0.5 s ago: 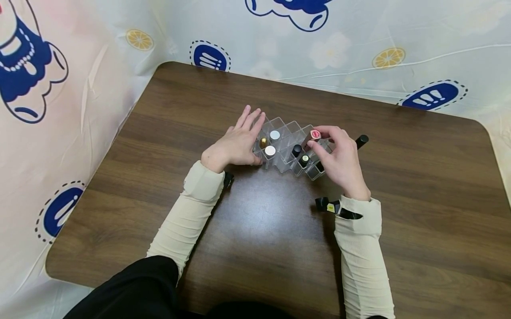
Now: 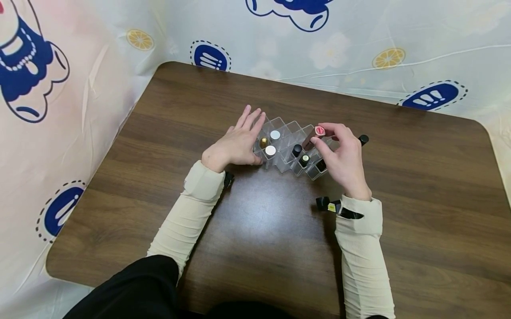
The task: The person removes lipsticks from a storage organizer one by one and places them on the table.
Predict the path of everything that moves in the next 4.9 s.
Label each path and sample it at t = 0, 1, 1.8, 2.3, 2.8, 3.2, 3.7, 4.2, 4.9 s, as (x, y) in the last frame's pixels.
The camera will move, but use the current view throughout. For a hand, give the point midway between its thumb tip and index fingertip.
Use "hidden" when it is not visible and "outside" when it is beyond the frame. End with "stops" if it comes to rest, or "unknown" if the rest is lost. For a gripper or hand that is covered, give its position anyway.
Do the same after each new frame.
brown lipstick with red end label: (312, 139) (321, 136) (339, 134) (350, 133) (361, 133) (369, 133) (379, 134) (392, 136) (398, 139)
right hand: (309, 133) (320, 127) (338, 125) (352, 124) (365, 124) (371, 123) (383, 125) (396, 127) (401, 130)

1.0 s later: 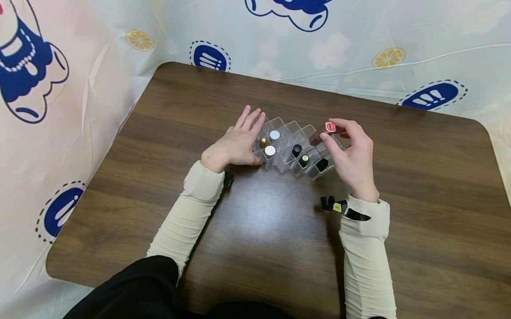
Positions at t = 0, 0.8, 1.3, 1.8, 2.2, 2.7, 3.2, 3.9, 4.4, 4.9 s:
brown lipstick with red end label: (321, 136) (338, 134) (350, 133) (361, 133) (369, 133) (379, 134) (391, 135) (398, 139) stops
right hand: (319, 127) (338, 124) (351, 124) (364, 124) (371, 123) (382, 125) (395, 126) (401, 129) (400, 132) (396, 134)

